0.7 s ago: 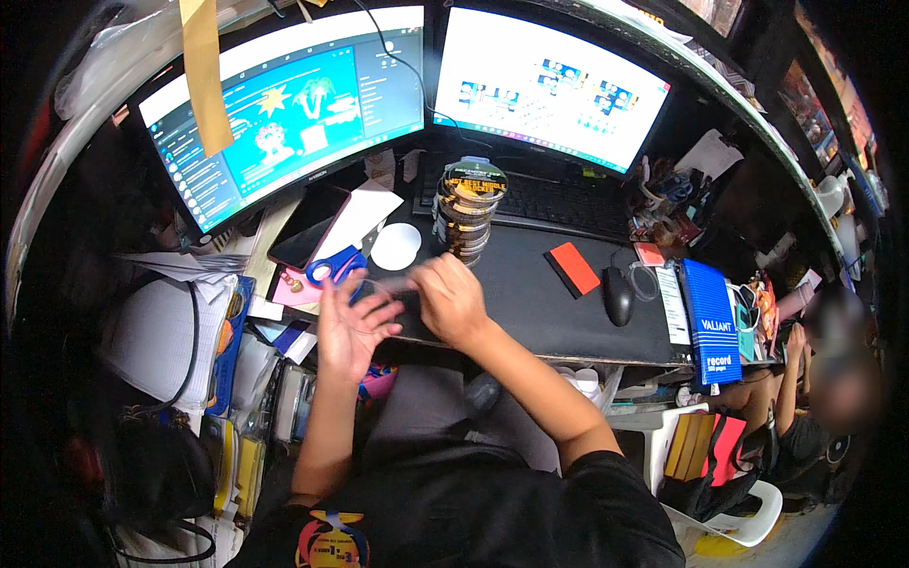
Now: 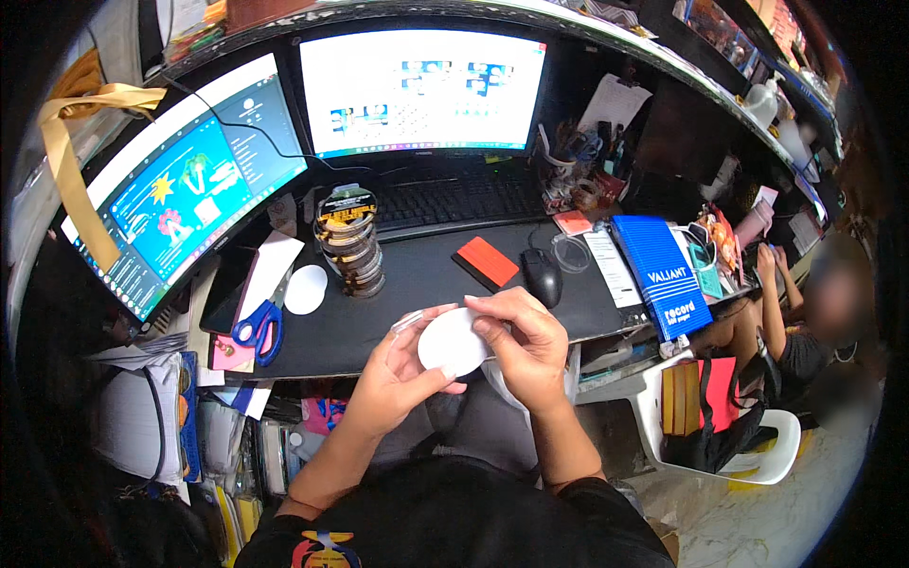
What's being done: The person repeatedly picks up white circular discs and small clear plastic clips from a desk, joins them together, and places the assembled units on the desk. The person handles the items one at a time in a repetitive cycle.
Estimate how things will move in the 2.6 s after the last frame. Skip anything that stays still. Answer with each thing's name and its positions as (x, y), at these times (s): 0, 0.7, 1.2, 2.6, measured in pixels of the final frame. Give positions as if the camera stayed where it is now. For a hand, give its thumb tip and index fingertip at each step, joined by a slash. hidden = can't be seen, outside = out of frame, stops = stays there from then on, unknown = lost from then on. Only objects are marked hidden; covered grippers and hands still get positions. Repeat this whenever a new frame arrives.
white circular disc: (453, 342) (474, 336) (470, 339) (478, 330)
clear round plastic piece with clip tab: (430, 334) (461, 336) (457, 338) (479, 319)
left hand: (448, 367)/(441, 305) (482, 362)/(476, 305) (478, 366)/(472, 308) (453, 314)/(460, 286)
right hand: (473, 326)/(473, 301) (502, 331)/(506, 297) (499, 345)/(500, 304) (502, 331)/(498, 322)

